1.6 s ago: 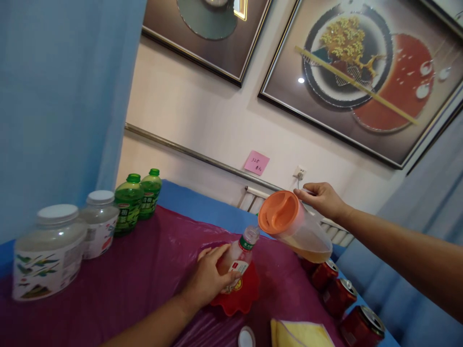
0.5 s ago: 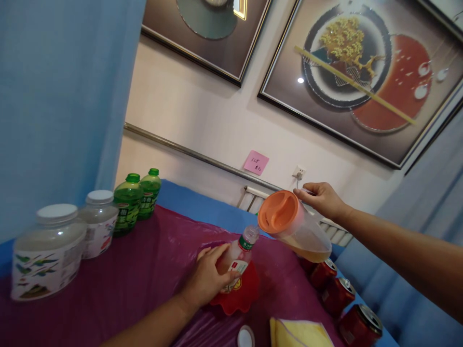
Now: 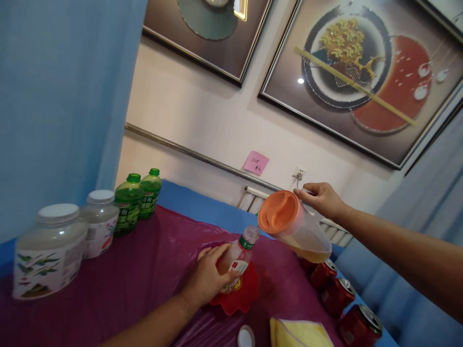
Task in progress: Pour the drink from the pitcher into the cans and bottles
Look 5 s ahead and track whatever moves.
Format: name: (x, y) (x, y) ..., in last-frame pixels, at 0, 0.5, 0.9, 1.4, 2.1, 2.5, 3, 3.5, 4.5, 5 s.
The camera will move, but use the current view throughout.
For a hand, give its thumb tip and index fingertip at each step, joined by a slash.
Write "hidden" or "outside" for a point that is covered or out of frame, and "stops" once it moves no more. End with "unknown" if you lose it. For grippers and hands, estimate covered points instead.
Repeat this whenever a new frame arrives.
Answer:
clear pitcher with orange lid: (296, 227) (296, 226) (296, 226) (296, 226) (295, 227) (296, 226) (295, 226) (293, 229) (282, 254) (286, 252)
left hand: (232, 273)/(231, 245) (233, 274)/(231, 246) (234, 274)/(232, 246) (232, 274)/(231, 246) (233, 274)/(231, 245) (233, 275)/(231, 246) (233, 274)/(230, 246) (234, 275)/(231, 246) (235, 267)/(233, 244) (236, 261)/(230, 242)
right hand: (293, 192)/(313, 200) (292, 191)/(314, 199) (292, 191)/(313, 200) (292, 191)/(313, 200) (292, 192)/(313, 201) (292, 192)/(313, 200) (292, 192)/(312, 200) (290, 194)/(313, 202) (309, 239)/(309, 253) (325, 258)/(324, 255)

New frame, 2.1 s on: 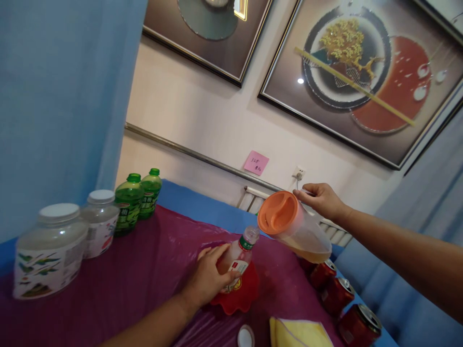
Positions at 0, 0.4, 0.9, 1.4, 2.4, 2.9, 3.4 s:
clear pitcher with orange lid: (295, 227) (296, 226) (295, 226) (293, 229) (282, 254) (286, 252) (286, 252)
left hand: (233, 273)/(231, 245) (233, 274)/(231, 246) (233, 274)/(230, 245) (234, 274)/(231, 246) (235, 267)/(233, 243) (236, 261)/(230, 242) (242, 274)/(234, 247)
right hand: (292, 192)/(313, 201) (291, 192)/(313, 200) (291, 192)/(312, 200) (290, 194)/(313, 202) (309, 239)/(309, 253) (325, 258)/(323, 255) (240, 299)/(251, 254)

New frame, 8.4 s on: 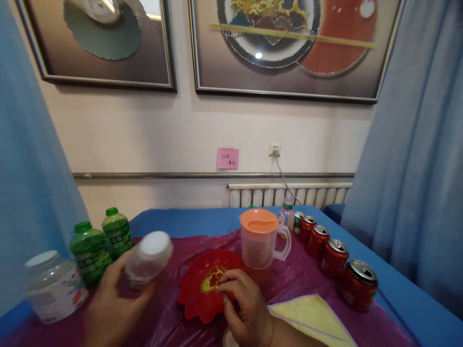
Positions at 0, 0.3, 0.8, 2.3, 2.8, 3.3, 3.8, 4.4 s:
clear white-capped bottle with leaf label: (147, 261) (200, 254) (206, 265) stops
left hand: (155, 270)/(133, 253) (195, 261)/(191, 242) (196, 273)/(207, 254) (197, 274)/(206, 256) (194, 273)/(204, 253) stops
right hand: (230, 303)/(216, 292) (229, 288)/(231, 262) (230, 279)/(234, 265) (232, 278)/(232, 268) (232, 283)/(236, 253) (234, 278)/(232, 264) (232, 280)/(234, 266) (234, 284)/(235, 264)

